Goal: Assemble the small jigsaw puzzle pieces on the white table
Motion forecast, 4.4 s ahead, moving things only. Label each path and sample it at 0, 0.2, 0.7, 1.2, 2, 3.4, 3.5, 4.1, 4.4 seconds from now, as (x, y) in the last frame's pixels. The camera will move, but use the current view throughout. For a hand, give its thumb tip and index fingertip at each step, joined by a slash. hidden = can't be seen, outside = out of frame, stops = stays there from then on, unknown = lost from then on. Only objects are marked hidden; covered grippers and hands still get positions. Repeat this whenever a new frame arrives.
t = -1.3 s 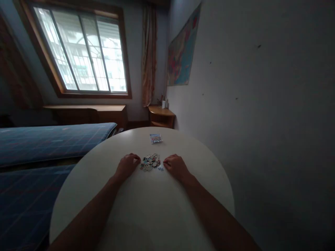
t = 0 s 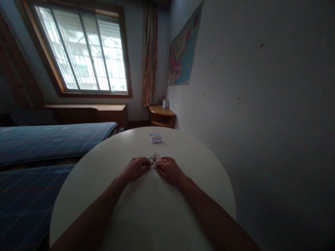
left hand: (149, 167)/(151, 167) (149, 168)/(151, 169) (153, 171)/(152, 173) (154, 177)/(153, 177) (143, 169)/(145, 168) (148, 165)/(151, 159) (148, 165)/(151, 160) (148, 163)/(150, 162) (149, 162)/(152, 158)
right hand: (157, 170)/(154, 167) (158, 169)/(156, 168) (167, 158)/(165, 157) (166, 161)/(164, 160) (156, 171)/(155, 169) (154, 173)/(150, 167) (154, 173)/(151, 167) (155, 172)/(153, 168) (156, 169)/(153, 167)

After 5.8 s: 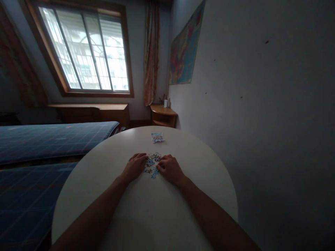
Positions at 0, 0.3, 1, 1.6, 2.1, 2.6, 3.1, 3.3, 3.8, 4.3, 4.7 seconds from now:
left hand: (145, 160)/(148, 157) (146, 161)/(149, 159) (147, 161)/(149, 160) (142, 157)/(144, 158) (134, 157)/(135, 159) (149, 165)/(151, 164) (152, 168)/(152, 168) (148, 165)/(150, 163) (148, 165)/(149, 164) (149, 166)/(151, 165) (144, 160)/(146, 160)
right hand: (157, 166)/(157, 166) (156, 166)/(156, 163) (160, 162)/(159, 157) (165, 163)/(164, 162) (175, 158)/(173, 158) (156, 168)/(154, 164) (154, 171)/(151, 166) (155, 171)/(150, 165) (152, 163)/(150, 161) (152, 164)/(149, 161) (156, 164)/(153, 162)

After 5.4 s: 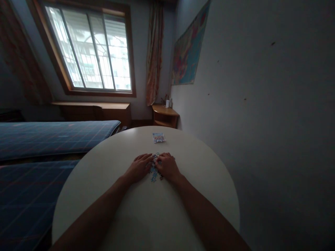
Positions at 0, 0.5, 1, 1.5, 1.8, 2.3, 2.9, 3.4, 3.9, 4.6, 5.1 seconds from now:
left hand: (151, 163)/(155, 158) (151, 162)/(154, 160) (145, 159)/(146, 158) (147, 161)/(149, 155) (149, 163)/(153, 158) (150, 162)/(151, 159) (137, 155)/(140, 153) (136, 156)/(139, 154) (138, 159)/(141, 154) (139, 159)/(140, 155) (139, 159)/(137, 153)
right hand: (156, 161)/(156, 162) (156, 162)/(156, 159) (158, 160)/(158, 157) (156, 162)/(155, 161) (157, 159)/(158, 160) (155, 160)/(153, 155) (170, 153)/(167, 152) (168, 157)/(166, 153) (164, 159)/(164, 156) (164, 159)/(163, 157) (169, 158)/(165, 155)

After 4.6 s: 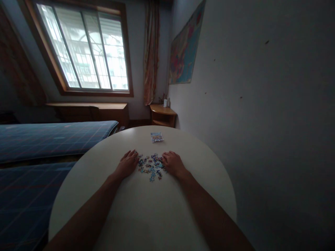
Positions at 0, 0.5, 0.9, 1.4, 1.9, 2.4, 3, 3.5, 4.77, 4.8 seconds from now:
pile of small jigsaw puzzle pieces: (152, 166) (153, 166) (151, 165) (155, 163) (158, 159) (158, 156) stops
left hand: (138, 158)/(138, 154) (137, 159)/(135, 153) (145, 163)/(144, 155) (156, 170)/(151, 157) (158, 159)/(153, 150) (151, 151)/(152, 146) (153, 167)/(158, 161) (157, 170)/(162, 166) (160, 164)/(161, 163) (160, 164)/(160, 163)
right hand: (162, 158)/(161, 156) (167, 158)/(163, 154) (150, 176)/(152, 158) (160, 159)/(160, 153) (155, 170)/(159, 152) (164, 148)/(163, 147) (167, 167)/(164, 158) (163, 164)/(162, 161) (162, 158)/(159, 157) (161, 158)/(159, 157)

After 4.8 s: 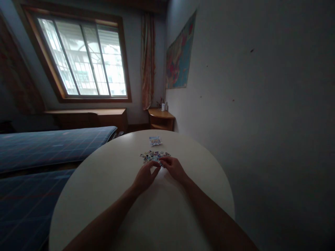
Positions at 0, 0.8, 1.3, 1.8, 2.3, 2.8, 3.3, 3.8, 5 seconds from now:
left hand: (159, 167)/(159, 166) (156, 164)/(158, 165) (152, 167)/(153, 169) (149, 170)/(150, 172) (150, 174)/(150, 173) (148, 173)/(149, 173) (146, 169)/(150, 166) (142, 167)/(145, 162) (151, 168)/(154, 161)
right hand: (160, 161)/(158, 160) (158, 167)/(158, 162) (167, 164)/(165, 160) (173, 167)/(171, 164) (172, 169)/(171, 168) (163, 179)/(163, 176) (158, 177)/(157, 167) (160, 177)/(158, 167) (160, 171)/(160, 161)

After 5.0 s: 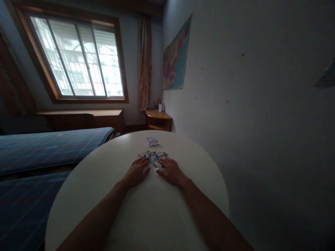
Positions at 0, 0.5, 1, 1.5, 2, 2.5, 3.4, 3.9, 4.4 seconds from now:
light blue jigsaw piece: (155, 165) (152, 169) (149, 167) (149, 172) (150, 173) stops
left hand: (149, 168)/(151, 161) (148, 170)/(151, 168) (146, 173)/(147, 173) (145, 172)/(147, 172) (146, 173)/(149, 172) (148, 174)/(150, 174) (147, 173)/(149, 174) (149, 172)/(151, 167) (150, 173)/(152, 172)
right hand: (157, 171)/(157, 161) (156, 174)/(154, 165) (155, 173)/(152, 167) (152, 177)/(148, 173) (153, 174)/(153, 173) (153, 175)/(153, 173) (159, 170)/(157, 165) (158, 169)/(159, 164) (156, 172)/(155, 167)

